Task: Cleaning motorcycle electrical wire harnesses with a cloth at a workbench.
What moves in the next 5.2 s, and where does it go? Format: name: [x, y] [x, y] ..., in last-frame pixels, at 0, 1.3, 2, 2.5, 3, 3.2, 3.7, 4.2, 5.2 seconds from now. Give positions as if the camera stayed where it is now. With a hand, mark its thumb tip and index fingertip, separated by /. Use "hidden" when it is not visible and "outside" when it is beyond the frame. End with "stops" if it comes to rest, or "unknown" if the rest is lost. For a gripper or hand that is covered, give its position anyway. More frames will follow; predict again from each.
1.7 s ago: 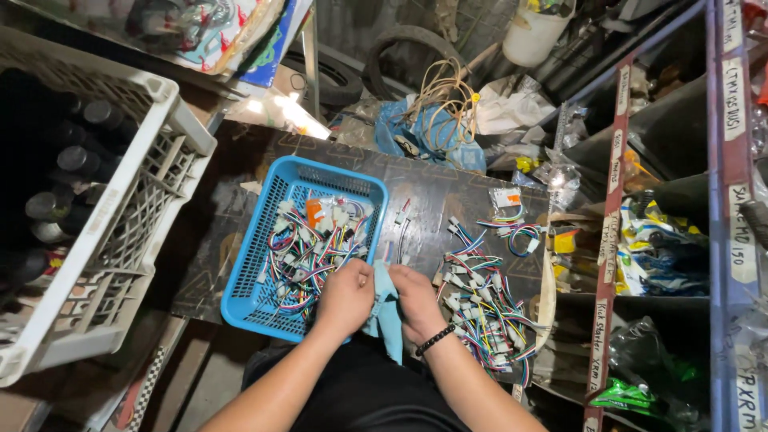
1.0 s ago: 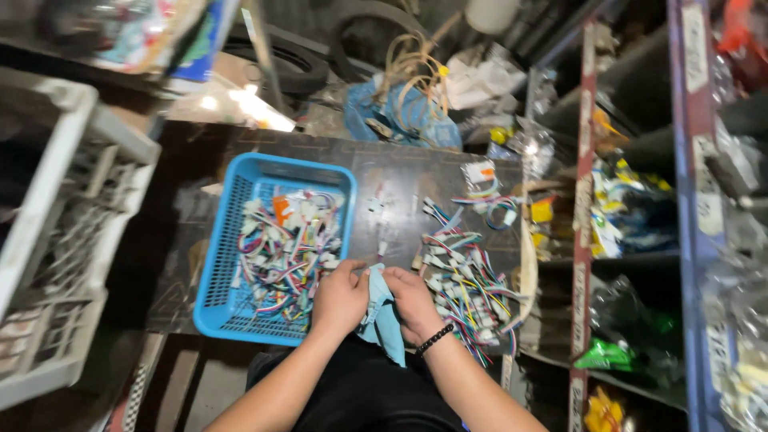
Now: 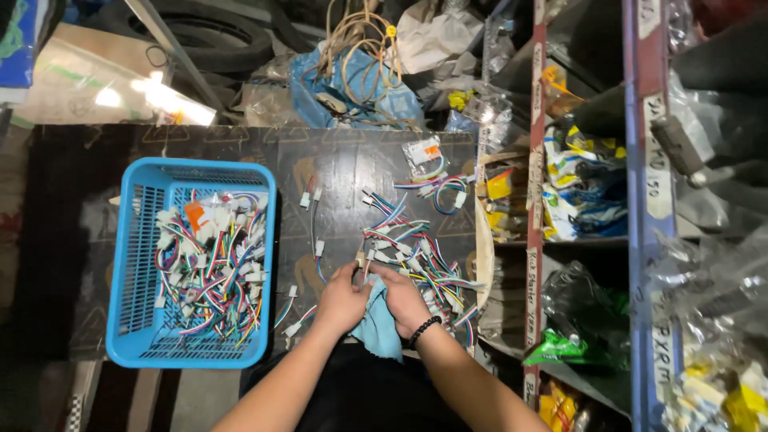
light blue cloth: [379, 322] [337, 333] [300, 336] [296, 342] [318, 330] [315, 349] [314, 345] [288, 320] [290, 337]
wire harness with tan connector: [361, 266] [324, 287] [290, 297] [286, 299] [291, 304] [289, 302] [275, 297] stops
left hand: [369, 286]/[357, 266] [327, 296]/[320, 276] [294, 303]/[299, 283] [288, 299]/[296, 281] [290, 301]/[301, 281] [291, 300]/[289, 276] [285, 301]/[281, 277] [277, 313]/[278, 271] [261, 308]/[279, 298]
right hand: [366, 279]/[365, 265] [334, 292]/[330, 286] [292, 292]/[291, 299] [298, 296]/[293, 301] [311, 290]/[310, 286] [302, 305]/[307, 305] [302, 303]/[304, 301] [274, 304]/[280, 285] [287, 284]/[283, 284]

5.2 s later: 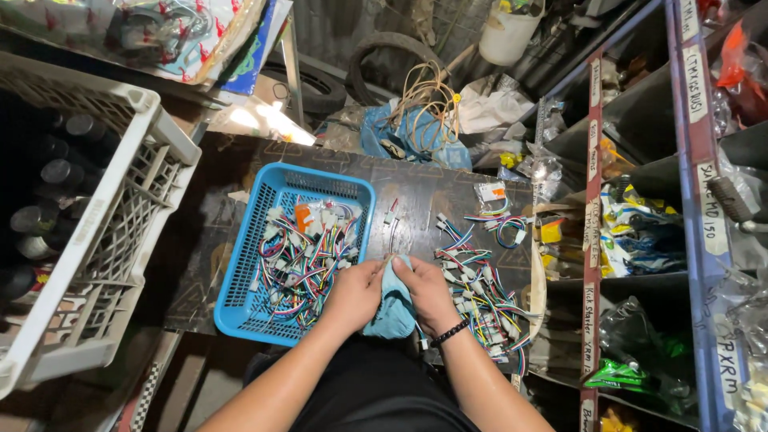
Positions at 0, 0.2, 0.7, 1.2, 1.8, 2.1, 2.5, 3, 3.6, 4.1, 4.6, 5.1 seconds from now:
light blue cloth: [392, 305] [391, 306] [392, 306] [391, 301] [390, 300] [405, 295] [398, 299] [393, 297] [393, 291] [394, 290] [412, 280] [407, 277]
wire harness with tan connector: [383, 271] hidden hidden hidden hidden [372, 289] hidden hidden hidden hidden [396, 257] [393, 265]
left hand: [382, 272]/[389, 270] [382, 277]/[392, 273] [382, 278]/[392, 271] [376, 275]/[389, 272] [376, 275]/[395, 266] [370, 264]/[385, 272] [383, 274]/[394, 283] [386, 274]/[395, 290] [382, 282]/[395, 287] [385, 287]/[378, 295] [384, 266]/[390, 278] [388, 268]/[390, 295]
right hand: [398, 260]/[390, 262] [398, 261]/[388, 263] [391, 263]/[385, 261] [404, 250]/[383, 258] [395, 258]/[384, 258] [420, 248]/[399, 249] [408, 253]/[400, 253] [395, 253]/[390, 262] [408, 242]/[398, 260] [400, 251]/[399, 264] [450, 241]/[419, 248] [401, 255]/[394, 256]

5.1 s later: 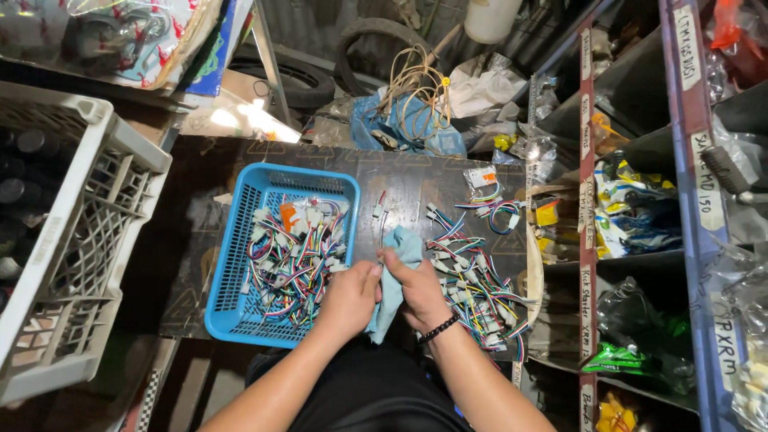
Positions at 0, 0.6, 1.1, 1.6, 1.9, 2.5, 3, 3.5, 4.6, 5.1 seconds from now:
light blue cloth: [395, 276] [394, 271] [390, 261] [391, 266] [390, 264] [392, 266] [394, 264] [400, 273] [399, 274] [392, 276]
wire harness with tan connector: [380, 264] [373, 245] [382, 248] [385, 263] [384, 264] [383, 266] [382, 267] [370, 264] [366, 280] [372, 276]
left hand: [375, 267]/[379, 295] [362, 260]/[372, 261] [372, 266]/[378, 264] [381, 270]/[387, 272] [380, 272]/[381, 273] [384, 277]/[380, 279] [385, 272]/[386, 266] [374, 263]/[378, 262] [362, 254]/[374, 254] [376, 270]/[381, 252]
right hand: [387, 254]/[381, 255] [425, 237]/[407, 248] [429, 242]/[417, 256] [401, 253]/[401, 268] [391, 260]/[385, 254] [387, 255]/[386, 262] [412, 257]/[406, 266] [404, 267]/[406, 256] [408, 245]/[399, 265] [403, 245]/[394, 253]

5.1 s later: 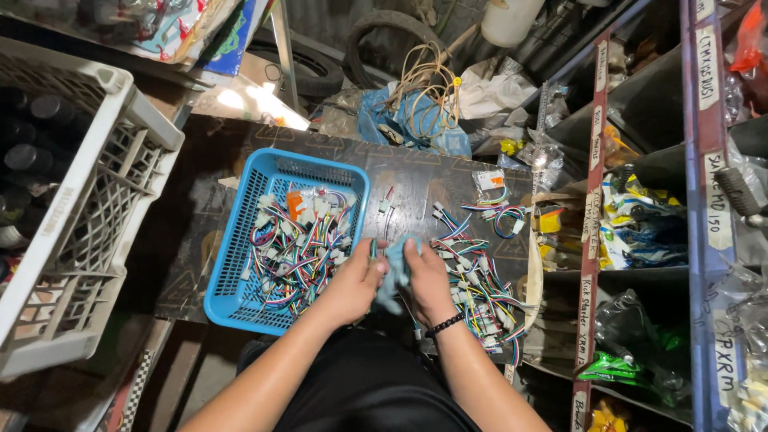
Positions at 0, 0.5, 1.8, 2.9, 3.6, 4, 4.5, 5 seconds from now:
light blue cloth: [395, 271] [401, 262] [399, 265] [402, 248] [394, 258] [404, 231] [393, 258] [390, 250]
left hand: [380, 264]/[385, 246] [389, 271]/[390, 261] [394, 277]/[388, 267] [391, 271]/[385, 262] [386, 278]/[379, 266] [378, 271]/[374, 261] [384, 269]/[380, 257] [383, 266]/[376, 260]
right hand: [408, 241]/[398, 248] [429, 241]/[411, 244] [404, 248]/[400, 264] [398, 251]/[401, 268] [392, 260]/[392, 268] [383, 260]/[388, 269] [397, 254]/[397, 270] [389, 258]/[392, 274]

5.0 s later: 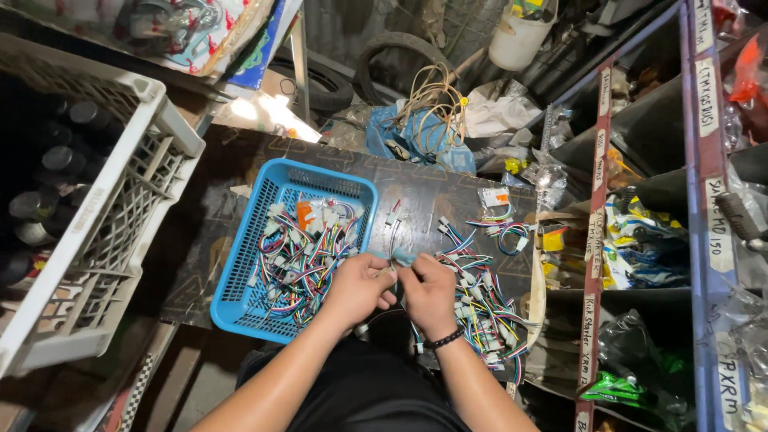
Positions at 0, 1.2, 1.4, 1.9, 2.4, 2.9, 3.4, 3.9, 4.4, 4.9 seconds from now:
light blue cloth: [401, 258] [372, 244] [391, 231] [385, 235] [430, 285] [474, 286] [457, 255] [450, 249] [433, 253] [396, 285]
wire harness with tan connector: [388, 278] [386, 277] [381, 276] [338, 245] [335, 235] stops
wire harness with white connectors: hidden hidden hidden hidden hidden [456, 224] [457, 218] [455, 217] [438, 231] [400, 258]
left hand: [392, 274]/[385, 268] [390, 274]/[383, 268] [382, 267]/[377, 263] [351, 261]/[329, 249] [400, 269]/[383, 255] [448, 270]/[430, 255] [452, 246]/[432, 231] [446, 234]/[430, 216] [418, 237]/[420, 216] [393, 269]/[399, 256]
right hand: [399, 265]/[402, 281] [389, 262]/[389, 262] [391, 254]/[384, 254] [411, 237]/[409, 246] [455, 256]/[443, 271] [478, 271]/[479, 279] [459, 228]/[454, 228] [450, 227]/[445, 228] [450, 228]/[440, 226] [415, 256]/[408, 256]

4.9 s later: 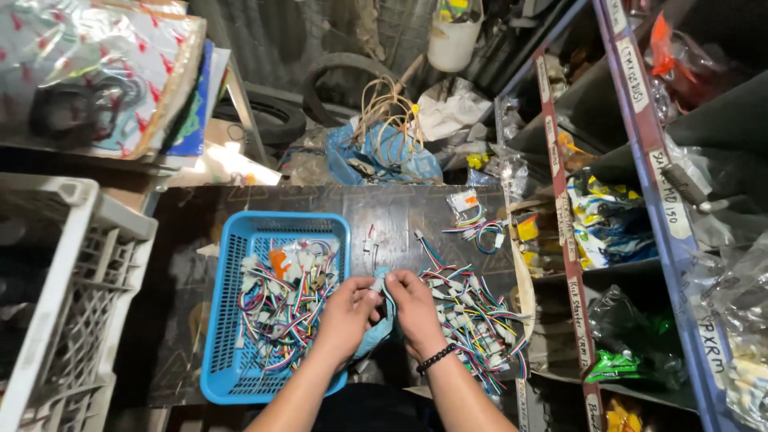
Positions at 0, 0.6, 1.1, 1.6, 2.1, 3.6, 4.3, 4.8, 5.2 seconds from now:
light blue cloth: [379, 314] [389, 299] [413, 301] [427, 307] [408, 301] [393, 306] [403, 298] [388, 305] [390, 302]
wire harness with white connectors: [376, 289] [376, 299] [407, 293] [422, 296] [400, 288] [386, 307] [393, 306] [384, 310] [385, 312]
left hand: [373, 300]/[376, 284] [372, 300]/[373, 288] [392, 300]/[390, 285] [413, 304]/[406, 283] [409, 290]/[403, 287] [380, 312]/[388, 310] [388, 313]/[392, 316] [380, 319]/[379, 324] [375, 318]/[387, 309]
right hand: [391, 281]/[384, 282] [388, 287]/[388, 281] [411, 283]/[409, 278] [430, 282]/[431, 280] [411, 293]/[418, 292] [398, 310]/[389, 295] [403, 292]/[403, 289] [392, 308]/[386, 305] [398, 305]/[390, 286]

